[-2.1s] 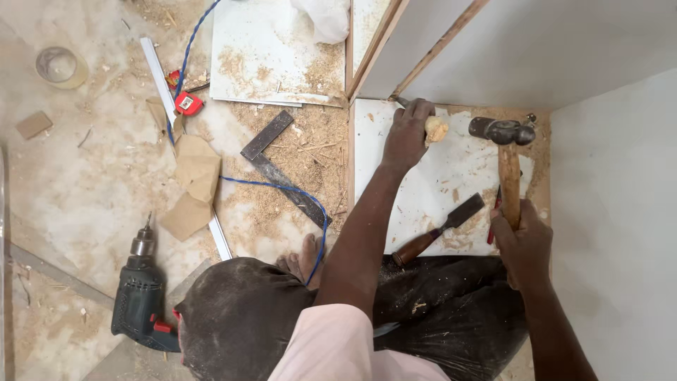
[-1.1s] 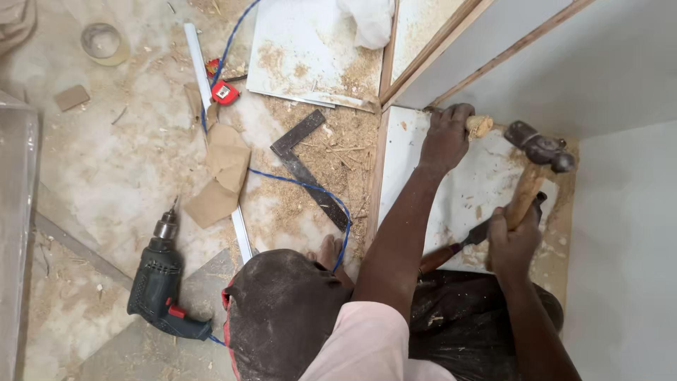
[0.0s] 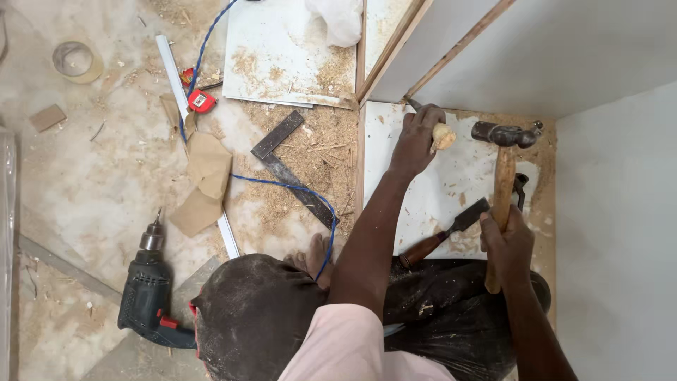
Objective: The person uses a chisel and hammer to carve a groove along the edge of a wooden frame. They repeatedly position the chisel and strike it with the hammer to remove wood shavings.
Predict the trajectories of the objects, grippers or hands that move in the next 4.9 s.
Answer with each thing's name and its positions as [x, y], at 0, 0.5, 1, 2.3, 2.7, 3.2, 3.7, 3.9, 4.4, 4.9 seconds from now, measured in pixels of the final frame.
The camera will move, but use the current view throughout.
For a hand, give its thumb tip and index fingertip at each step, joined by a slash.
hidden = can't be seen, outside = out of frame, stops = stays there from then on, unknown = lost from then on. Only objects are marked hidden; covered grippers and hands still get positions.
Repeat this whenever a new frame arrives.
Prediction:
ball-peen hammer with wooden handle: [504, 188] [469, 188] [495, 197] [474, 194] [482, 184] [493, 197] [490, 204] [465, 185] [469, 183] [493, 198]
right hand: [484, 216]/[487, 217] [472, 215]/[480, 211] [483, 216]/[491, 215] [471, 211]/[479, 206] [477, 214]/[486, 211] [485, 223]/[495, 224] [476, 214]/[485, 209] [469, 211]/[478, 206] [468, 208]/[478, 206] [471, 208]/[482, 203]

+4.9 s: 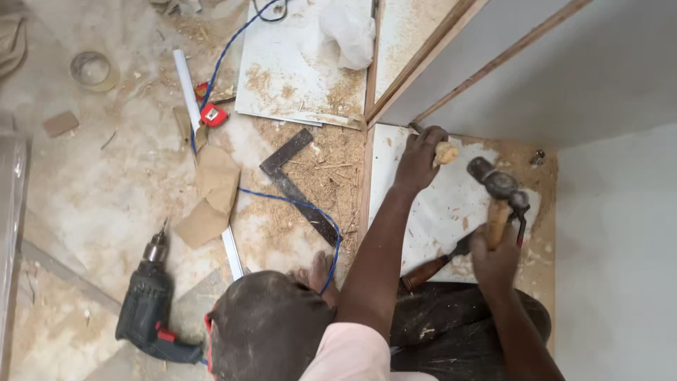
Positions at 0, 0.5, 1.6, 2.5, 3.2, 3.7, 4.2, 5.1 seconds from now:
ball-peen hammer with wooden handle: [497, 218] [501, 198] [534, 226] [548, 277] [546, 269] [546, 266] [540, 267] [538, 266]
narrow green chisel with pale wooden handle: [433, 143] [433, 135] [431, 145] [451, 212] [456, 204] stops
wide chisel with dark brown handle: [445, 258] [445, 258] [445, 258] [445, 258] [437, 256] [422, 191] [401, 181] [406, 177]
left hand: [437, 162]/[444, 138] [441, 152]/[445, 131] [442, 152]/[451, 136] [457, 269]/[454, 245] [426, 276]/[424, 259] [434, 215]/[421, 206] [414, 189]/[406, 191] [418, 183]/[414, 187]
right hand: [477, 227]/[486, 222] [475, 218]/[486, 216] [518, 246]/[531, 239] [541, 278]/[535, 275] [537, 269]/[534, 267] [538, 267]/[535, 264] [529, 268]/[527, 265] [528, 268]/[526, 266]

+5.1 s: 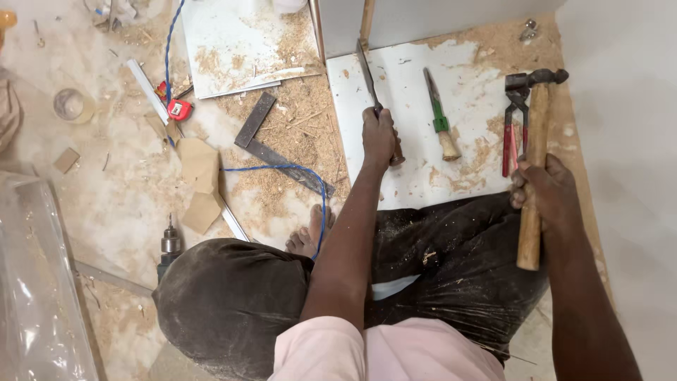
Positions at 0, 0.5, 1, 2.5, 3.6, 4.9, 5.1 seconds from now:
ball-peen hammer with wooden handle: [535, 157] [533, 142] [512, 147] [506, 172] [487, 209] [490, 205] [491, 205]
right hand: [522, 163]/[522, 161] [521, 153]/[518, 149] [505, 159]/[503, 164] [498, 181]/[505, 161] [474, 216]/[483, 202] [467, 214]/[488, 196] [467, 215]/[486, 195]

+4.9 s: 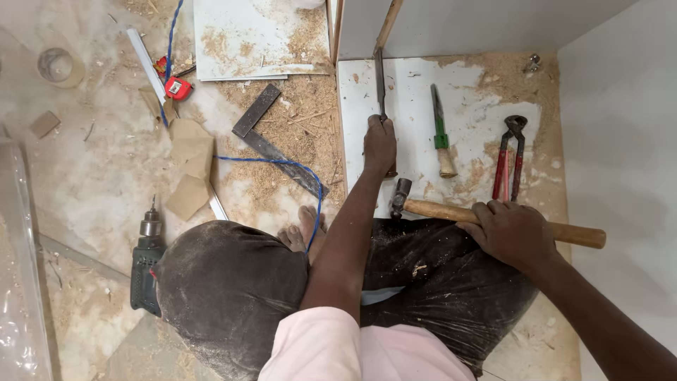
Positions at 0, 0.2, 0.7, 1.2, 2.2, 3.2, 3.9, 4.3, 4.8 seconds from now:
ball-peen hammer with wooden handle: [484, 219] [485, 219] [486, 217] [486, 214] [483, 225] [485, 223] [487, 194] [486, 200] [489, 215]
right hand: [462, 225]/[483, 211] [462, 226]/[481, 210] [464, 226]/[486, 211] [466, 228]/[485, 212] [463, 232]/[484, 220] [462, 233]/[484, 218] [467, 211]/[488, 197] [462, 220]/[478, 203] [473, 223]/[495, 210]

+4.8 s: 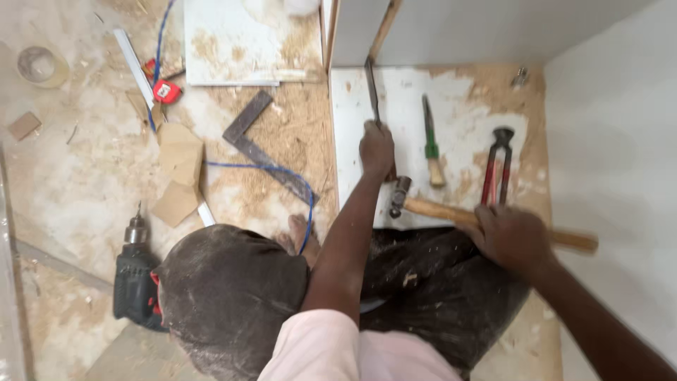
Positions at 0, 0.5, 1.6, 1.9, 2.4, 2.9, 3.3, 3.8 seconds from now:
ball-peen hammer with wooden handle: [478, 220] [482, 239] [475, 236] [474, 236] [474, 236] [459, 234] [459, 219] [456, 234]
right hand: [464, 228]/[484, 216] [460, 246]/[485, 235] [455, 242]/[478, 232] [454, 243]/[477, 233] [454, 244]/[477, 231] [438, 246]/[457, 231] [447, 229]/[461, 223] [445, 238]/[457, 227]

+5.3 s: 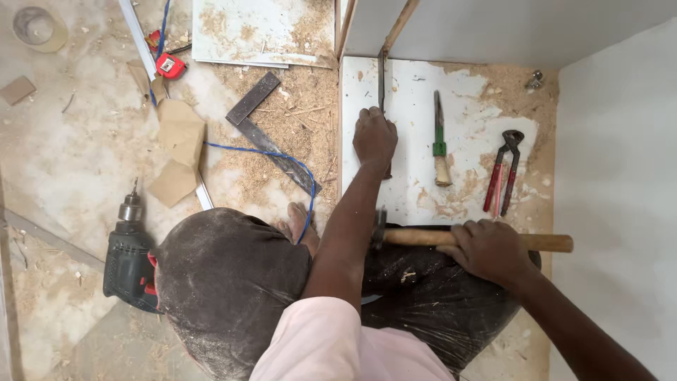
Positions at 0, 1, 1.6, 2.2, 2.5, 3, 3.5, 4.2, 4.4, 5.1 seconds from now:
ball-peen hammer with wooden handle: [461, 239] [479, 231] [471, 227] [475, 227] [473, 227] [472, 228] [472, 226] [472, 222] [475, 217] [462, 223]
right hand: [443, 249]/[461, 232] [461, 233]/[485, 227] [451, 230]/[474, 220] [454, 231]/[479, 225] [453, 231]/[478, 222] [451, 232]/[476, 222] [451, 230]/[477, 222] [453, 230]/[474, 215] [453, 229]/[475, 214] [447, 233]/[462, 220]

